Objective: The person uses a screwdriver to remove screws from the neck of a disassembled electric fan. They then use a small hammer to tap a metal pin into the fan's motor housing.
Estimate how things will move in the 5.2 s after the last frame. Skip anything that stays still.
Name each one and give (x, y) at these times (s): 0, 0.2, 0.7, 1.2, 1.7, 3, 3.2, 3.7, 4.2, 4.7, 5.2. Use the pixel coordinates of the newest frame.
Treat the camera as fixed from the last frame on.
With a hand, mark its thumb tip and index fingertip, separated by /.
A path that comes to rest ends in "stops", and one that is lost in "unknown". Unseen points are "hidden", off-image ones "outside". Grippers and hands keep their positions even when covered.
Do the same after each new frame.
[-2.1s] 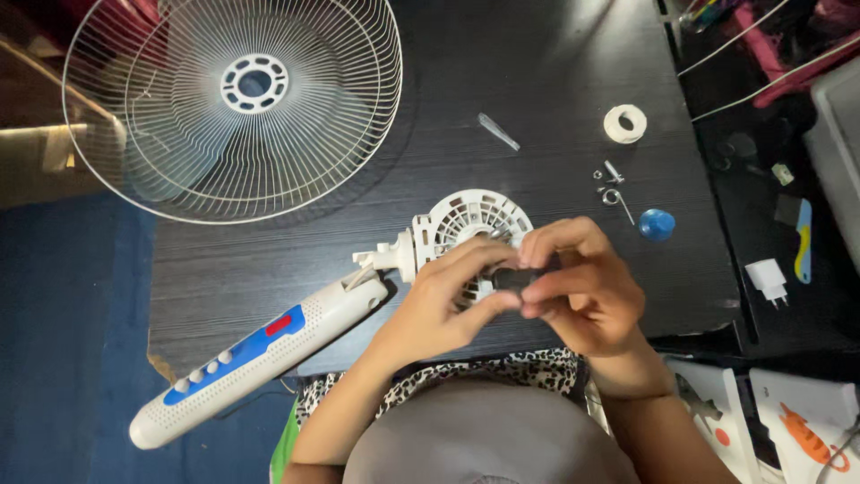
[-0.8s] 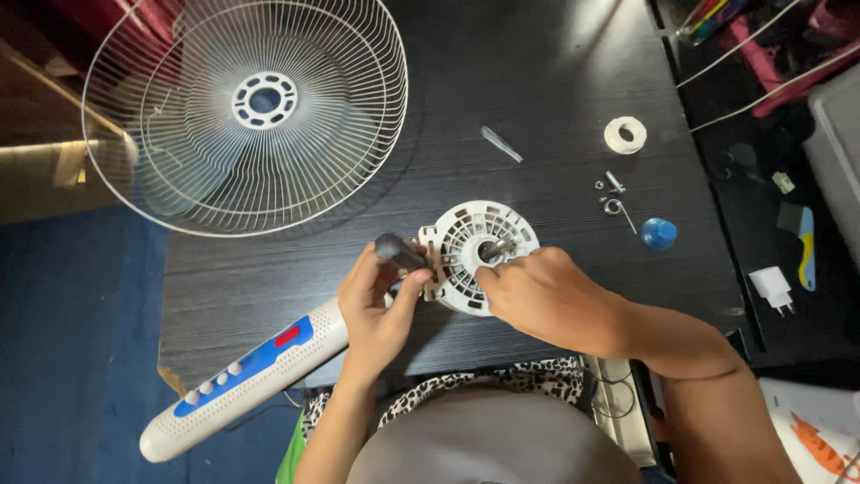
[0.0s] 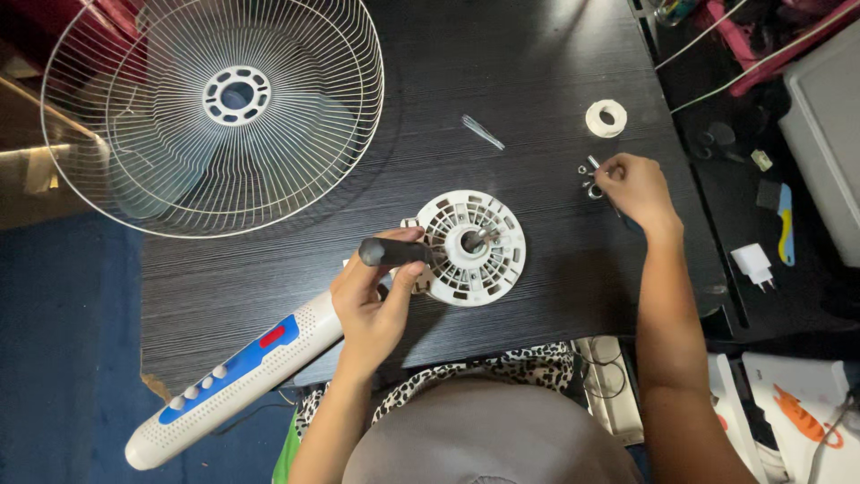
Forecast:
black-handled screwdriver: (396, 251) (393, 251) (407, 240) (415, 241) (469, 240) (451, 263) (451, 255) (446, 265) (444, 255) (450, 254) (447, 267)
left hand: (420, 262)/(411, 235) (419, 262)/(410, 233) (420, 254)/(423, 232) (422, 259)/(429, 240) (466, 261)/(454, 237) (467, 272)/(439, 251) (455, 271)/(441, 240) (455, 277)/(441, 246) (434, 272)/(434, 243) (440, 271)/(442, 245) (439, 277)/(443, 249)
right hand: (600, 174)/(605, 174) (601, 170)/(608, 169) (598, 184)/(603, 182) (596, 191)/(600, 187) (539, 228)/(545, 195) (459, 287)/(435, 250) (451, 274)/(440, 244) (450, 284)/(437, 266) (454, 283)/(447, 259) (457, 288)/(455, 265) (458, 287)/(455, 256)

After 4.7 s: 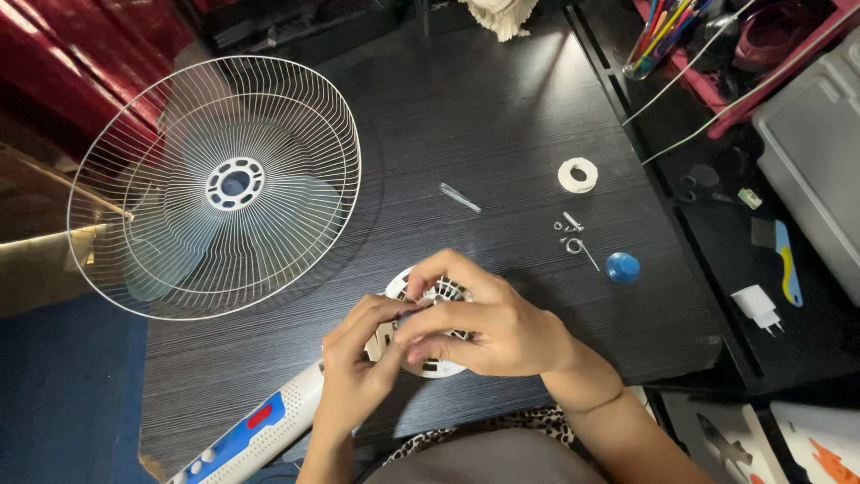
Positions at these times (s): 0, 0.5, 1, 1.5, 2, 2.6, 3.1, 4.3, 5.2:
black-handled screwdriver: (411, 320) (409, 333) (417, 327) (420, 316) (419, 316) (419, 315) (416, 319) (466, 268) (463, 268)
white fan stand with motor housing: (314, 386) (314, 386) (314, 386) (324, 382) (328, 380) (329, 383) (331, 380) (321, 380) (319, 383)
left hand: (410, 334)/(409, 310) (408, 341)/(410, 314) (412, 335)/(401, 301) (369, 334)/(387, 339) (368, 317)/(380, 345) (359, 309)/(392, 335) (362, 309)/(382, 342) (365, 310)/(364, 361) (362, 308)/(375, 345)
right hand: (413, 354)/(405, 333) (414, 353)/(404, 325) (417, 349)/(403, 323) (418, 340)/(409, 309) (432, 315)/(418, 309) (440, 326)/(414, 325) (421, 342)/(411, 329) (420, 322)/(418, 311) (425, 324)/(430, 316)

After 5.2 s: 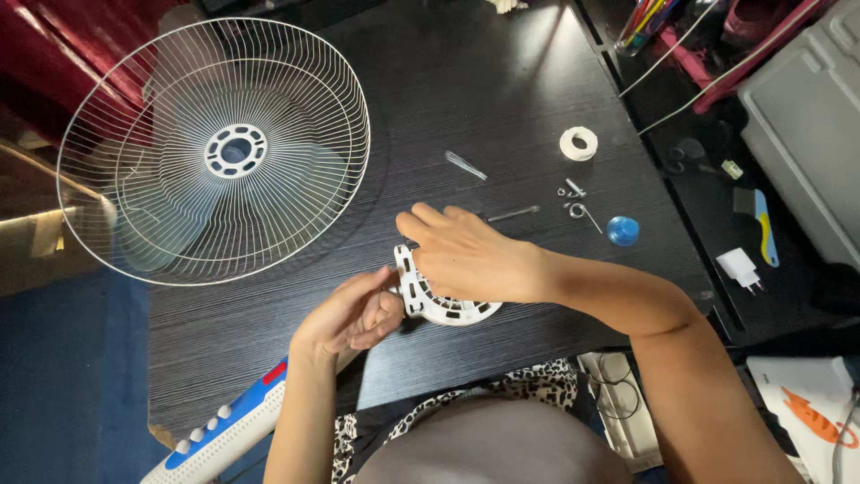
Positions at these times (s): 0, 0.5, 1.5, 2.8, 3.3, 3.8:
black-handled screwdriver: (481, 222) (525, 137) (444, 208) (568, 147) (609, 179) (605, 182)
left hand: (380, 263)/(393, 299) (390, 265)/(409, 290) (396, 251)/(418, 275) (386, 255)/(382, 312) (387, 257)/(384, 310) (389, 255)/(387, 306)
right hand: (443, 277)/(448, 268) (508, 210)/(517, 193) (442, 256)/(429, 247) (531, 194)/(534, 181) (577, 210)/(585, 203) (578, 209)/(583, 201)

